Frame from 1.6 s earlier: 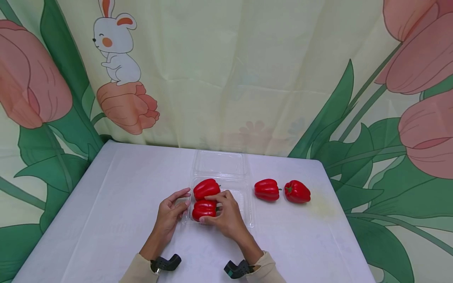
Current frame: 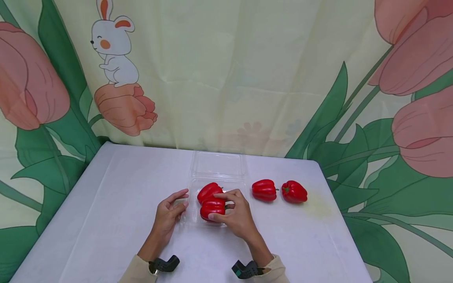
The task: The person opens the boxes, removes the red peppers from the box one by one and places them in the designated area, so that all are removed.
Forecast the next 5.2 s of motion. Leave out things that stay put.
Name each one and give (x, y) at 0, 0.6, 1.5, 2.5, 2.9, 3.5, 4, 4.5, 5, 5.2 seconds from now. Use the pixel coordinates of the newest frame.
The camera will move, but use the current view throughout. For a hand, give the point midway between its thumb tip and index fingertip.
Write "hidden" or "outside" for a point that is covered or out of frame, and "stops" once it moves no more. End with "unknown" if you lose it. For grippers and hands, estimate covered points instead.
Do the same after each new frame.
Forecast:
red bell pepper: (212, 209) (221, 208) (242, 204) (262, 205) (267, 208) (269, 211) stops
right hand: (214, 205) (223, 203) (246, 200) (267, 200) (272, 203) (273, 206) (272, 207) (274, 207) (274, 199) (271, 197)

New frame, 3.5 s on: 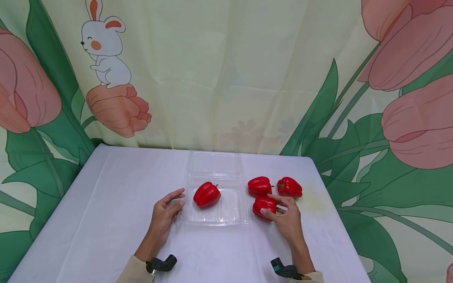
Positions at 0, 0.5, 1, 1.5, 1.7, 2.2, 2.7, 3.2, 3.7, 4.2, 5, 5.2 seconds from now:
right hand: (268, 203) (267, 204) (270, 204) (269, 196) (266, 194) (257, 190) (245, 188) (235, 187) (227, 186) (221, 188) (209, 190) (207, 191)

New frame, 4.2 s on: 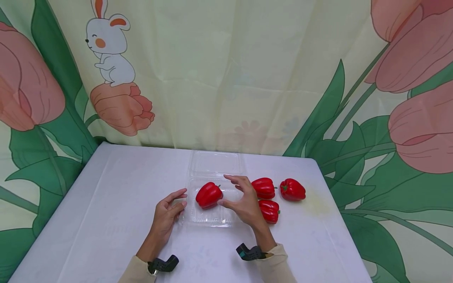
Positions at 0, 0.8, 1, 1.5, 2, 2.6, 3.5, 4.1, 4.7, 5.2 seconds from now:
red bell pepper: (209, 195) (209, 195) (209, 195) (209, 195) (208, 196) (211, 196) (215, 195) (221, 193) (227, 193) (234, 191)
right hand: (224, 189) (212, 191) (210, 192) (206, 192) (206, 196) (209, 195) (214, 195) (219, 193) (225, 193) (233, 191)

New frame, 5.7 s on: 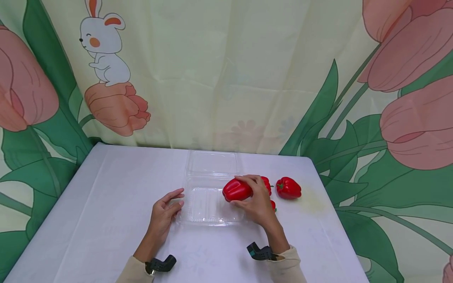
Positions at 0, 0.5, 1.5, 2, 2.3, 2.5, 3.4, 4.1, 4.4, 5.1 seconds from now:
red bell pepper: (237, 190) (246, 191) (262, 192) (271, 194) (276, 196) (278, 197) (290, 202) (294, 207) (295, 209) (296, 212)
right hand: (236, 191) (245, 191) (262, 193) (271, 195) (276, 196) (279, 196) (292, 202) (296, 206) (297, 208) (297, 211)

